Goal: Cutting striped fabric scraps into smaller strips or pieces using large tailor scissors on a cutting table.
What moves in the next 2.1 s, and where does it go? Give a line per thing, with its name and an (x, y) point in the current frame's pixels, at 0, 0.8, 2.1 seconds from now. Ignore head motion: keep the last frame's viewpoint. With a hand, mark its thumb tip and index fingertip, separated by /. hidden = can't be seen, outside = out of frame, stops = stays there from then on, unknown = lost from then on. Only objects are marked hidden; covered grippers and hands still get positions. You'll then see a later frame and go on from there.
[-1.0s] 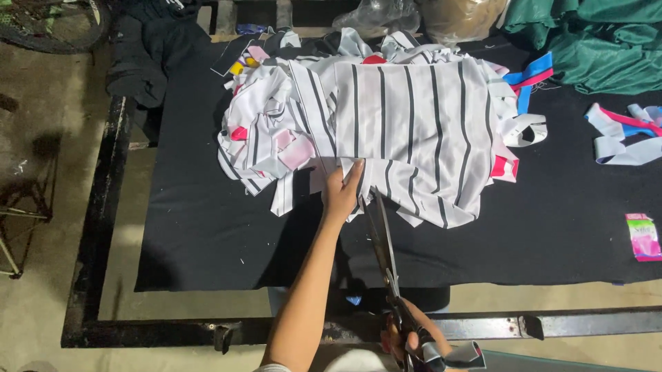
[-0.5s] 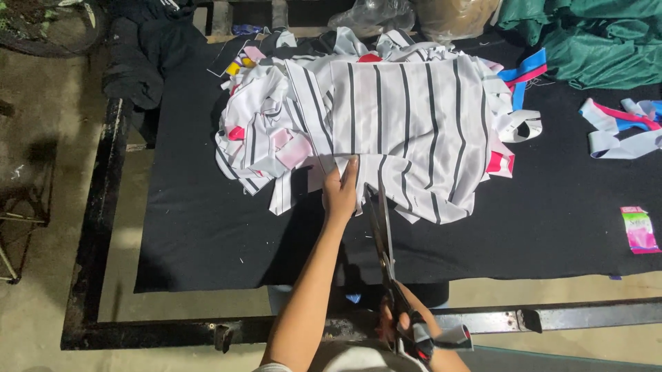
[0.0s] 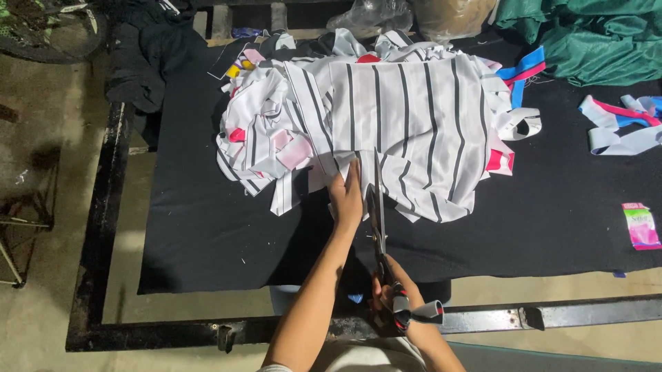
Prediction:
large tailor scissors: (379, 243) (380, 225) (379, 224)
left hand: (354, 165)/(357, 186) (361, 171)/(366, 175) (360, 172)/(368, 173)
right hand: (382, 282)/(373, 256) (376, 268)/(373, 242) (381, 267)/(373, 241)

